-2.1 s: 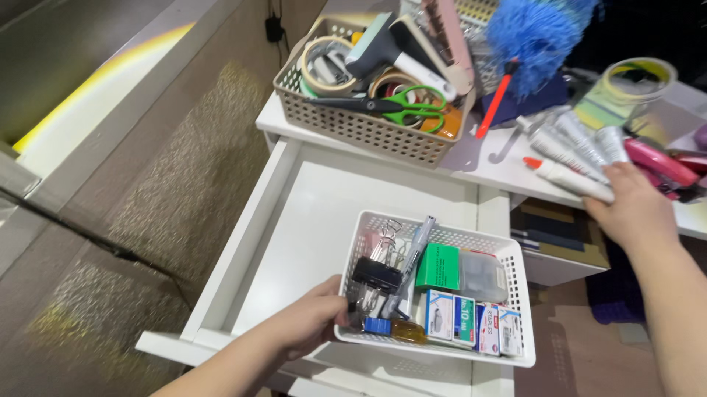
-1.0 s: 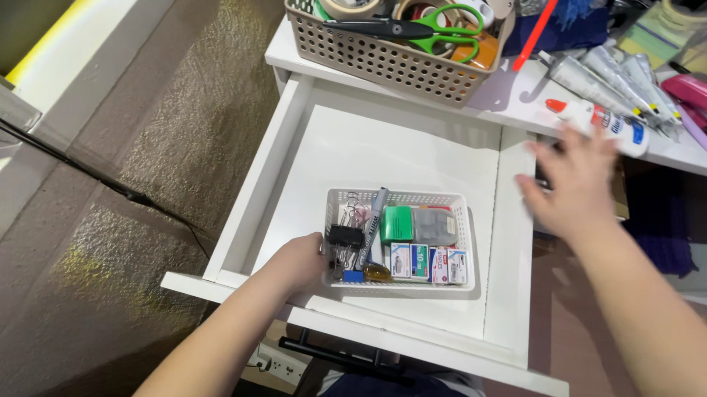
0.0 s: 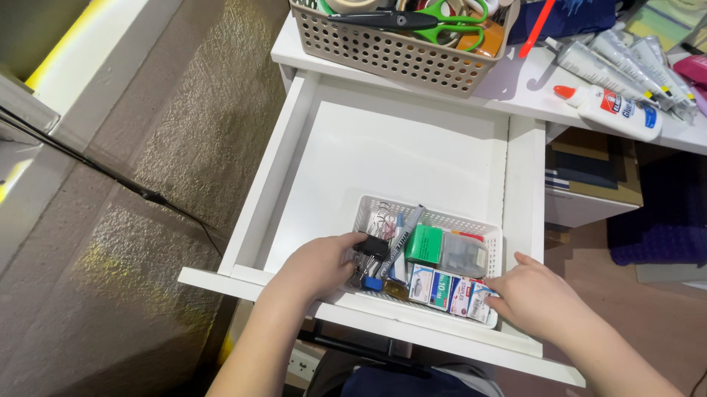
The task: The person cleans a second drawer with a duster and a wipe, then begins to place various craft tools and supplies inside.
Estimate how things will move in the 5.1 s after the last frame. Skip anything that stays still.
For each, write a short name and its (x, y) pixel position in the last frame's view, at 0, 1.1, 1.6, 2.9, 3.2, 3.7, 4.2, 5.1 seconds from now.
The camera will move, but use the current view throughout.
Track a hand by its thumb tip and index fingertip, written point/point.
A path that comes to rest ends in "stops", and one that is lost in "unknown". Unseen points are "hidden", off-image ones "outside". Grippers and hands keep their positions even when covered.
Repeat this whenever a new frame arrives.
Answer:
small white tray of office supplies: (425, 262) (439, 269) (436, 268) (436, 269) (435, 269) (430, 263) stops
gray whiteboard marker: (400, 243) (412, 245) (407, 258) (426, 240) (408, 245) stops
left hand: (349, 271)/(359, 245) (357, 286)/(373, 246) (357, 283)/(372, 244) (355, 281)/(370, 240) (356, 281)/(371, 240) (365, 267)/(374, 221) (419, 203)/(430, 174) (299, 126)/(311, 85)
right hand: (490, 307)/(492, 297) (426, 214)/(424, 206) (405, 248)/(408, 200) (434, 207)/(437, 195) (419, 217)/(422, 208) (412, 224)/(418, 193) (467, 163)/(461, 155) outside

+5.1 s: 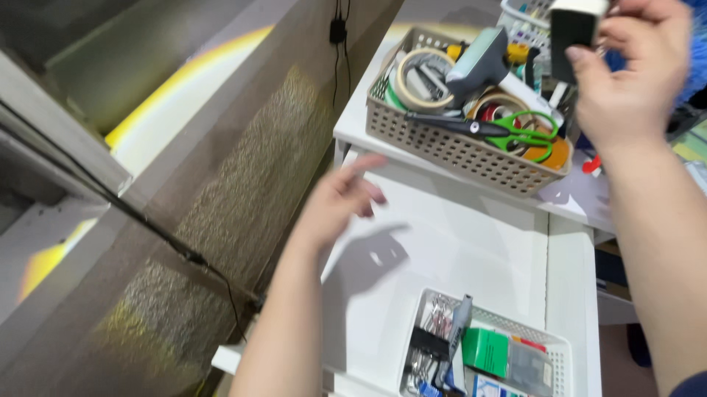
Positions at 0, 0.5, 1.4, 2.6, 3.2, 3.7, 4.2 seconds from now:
light pink stapler: (580, 31) (418, 249) (387, 328) (311, 304) (314, 296) stops
green-handled scissors: (492, 130) (492, 130) (492, 130) (492, 130) (502, 126) (668, 75) (572, 185)
left hand: (368, 206)/(385, 169) (436, 212)/(448, 229) (320, 239)/(313, 245) (317, 233)/(316, 248) (313, 235)/(312, 246) stops
right hand: (578, 53)/(599, 41) (424, 292)/(426, 292) (394, 308)/(381, 309) (336, 291)/(315, 280) (482, 141)/(482, 121) (665, 82)/(681, 66) (588, 156)/(587, 132)

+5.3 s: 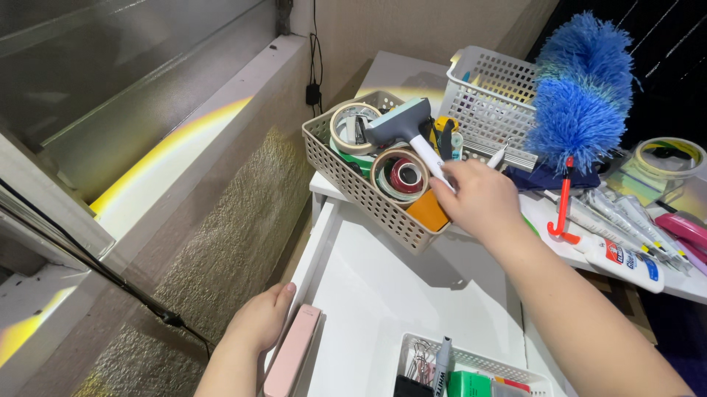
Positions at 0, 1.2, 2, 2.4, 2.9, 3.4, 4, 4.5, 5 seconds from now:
gray lint brush with white handle: (414, 135) (511, 188) (513, 204) stops
bunch of tape rolls: (401, 175) (401, 175) (399, 177) (399, 176) (417, 167) (388, 173) (537, 153) (569, 137) (526, 115)
cream masking tape roll: (356, 127) (356, 127) (356, 127) (356, 127) (356, 127) (356, 129) (529, 97) (525, 123) (507, 117)
small red tape roll: (407, 175) (407, 175) (402, 176) (408, 159) (414, 140) hidden hidden (538, 113) (519, 117)
right hand: (437, 188)/(444, 179) (515, 215)/(520, 190) (413, 169)/(413, 139) (427, 168)/(418, 149) (425, 159)/(422, 141) (397, 157)/(363, 155) (532, 136)/(512, 97) (539, 120)/(527, 118) (517, 120)/(515, 119)

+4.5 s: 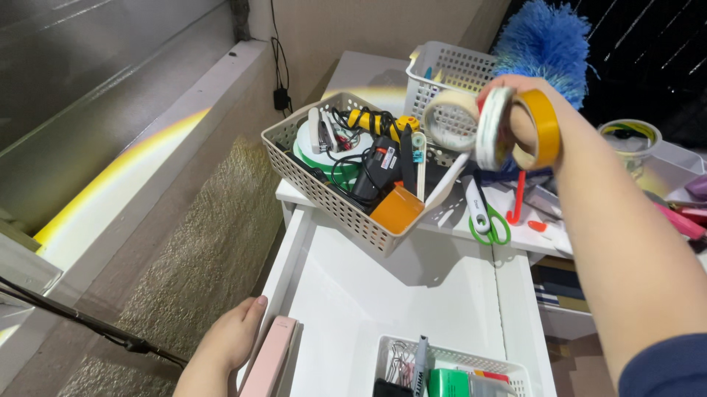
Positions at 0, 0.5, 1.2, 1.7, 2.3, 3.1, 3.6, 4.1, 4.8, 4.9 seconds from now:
beige perforated basket: (359, 174) (359, 174) (359, 174) (359, 174) (359, 174) (359, 174) (359, 174) (365, 184) stops
bunch of tape rolls: (508, 128) (481, 106) (431, 153) (479, 76) (484, 89) stops
cream masking tape roll: (452, 119) (461, 109) (430, 139) hidden hidden hidden hidden hidden hidden hidden
small red tape roll: (486, 105) (477, 108) (440, 156) (444, 158) (433, 152) hidden hidden hidden hidden hidden
yellow glue gun: (381, 122) (381, 122) (381, 122) (381, 122) (381, 122) (381, 122) (381, 122) (381, 122) (373, 145) (367, 144)
white and teal compass cutter: (419, 154) (419, 154) (419, 154) (419, 154) (419, 154) (419, 154) (419, 154) (419, 154) (416, 171) (415, 171)
left hand: (262, 302)/(258, 306) (262, 302)/(261, 307) (266, 301)/(258, 304) (265, 301)/(259, 305) (265, 303)/(258, 305) (265, 303)/(259, 305) (266, 301)/(258, 304) (266, 303)/(264, 313) (368, 269)/(364, 264) (368, 265)/(360, 257)
right hand: (488, 111)/(476, 110) (472, 111)/(472, 110) (446, 149)/(429, 117) (510, 55)/(516, 52) (436, 172)/(428, 154) (432, 196)/(427, 183) (347, 187)/(357, 171) (387, 241)/(385, 242) (399, 267)/(399, 262) (401, 262)/(396, 258)

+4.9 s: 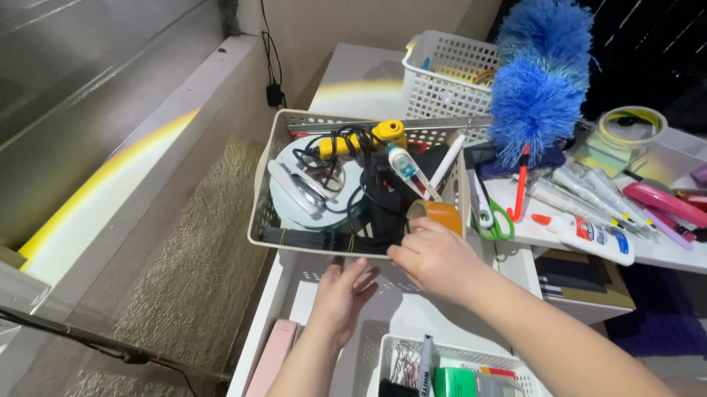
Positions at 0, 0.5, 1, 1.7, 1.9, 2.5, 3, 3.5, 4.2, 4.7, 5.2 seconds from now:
beige perforated basket: (362, 185) (363, 181) (366, 195) (363, 198) (360, 202) (366, 201) (367, 206) (366, 205) (369, 212) stops
yellow glue gun: (359, 141) (355, 140) (358, 153) (364, 155) (366, 159) (369, 157) (366, 161) (412, 129) (381, 170) (381, 228) (386, 223)
white and teal compass cutter: (409, 171) (389, 176) (400, 189) (405, 198) (402, 198) (466, 152) (405, 188) (416, 188) (428, 188) (427, 215) (426, 240)
left hand: (365, 266)/(356, 256) (336, 242)/(335, 259) (353, 265)/(354, 270) (348, 277)/(350, 258) (344, 279)/(347, 257) (349, 276)/(345, 270) (349, 280)/(348, 265) (350, 280)/(346, 270) (350, 284)/(347, 272) (352, 284)/(348, 258) (350, 283)/(347, 269)
right hand: (398, 262)/(393, 257) (393, 264)/(395, 256) (392, 298)/(400, 278) (379, 306)/(388, 283) (399, 232)/(413, 185) (461, 172)/(479, 131) (393, 196)/(397, 142) (441, 160)/(451, 136) (415, 191)/(422, 166) (392, 268)/(402, 258) (386, 155)/(386, 156)

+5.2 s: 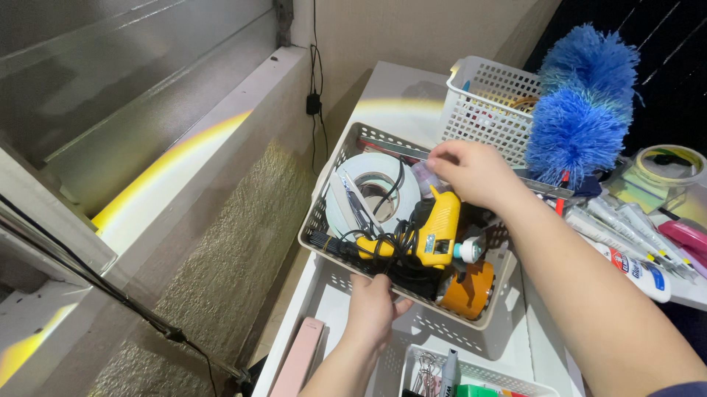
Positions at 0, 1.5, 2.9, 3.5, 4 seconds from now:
beige perforated basket: (409, 224) (420, 204) (404, 202) (420, 190) (420, 190)
yellow glue gun: (425, 232) (440, 222) (397, 204) (414, 186) (414, 186)
white and teal compass cutter: (467, 250) (489, 216) (431, 230) (444, 214) (444, 214)
pink bottle with dark pink cap: (426, 176) (496, 122) (514, 377) (519, 371) (517, 367)
left hand: (384, 286)/(381, 274) (418, 283)/(362, 246) (356, 240)/(346, 177) (398, 224)/(388, 201) outside
right hand: (432, 168)/(429, 169) (542, 106)/(547, 88) (550, 369)/(548, 347) (554, 367)/(555, 343) (552, 355)/(556, 338)

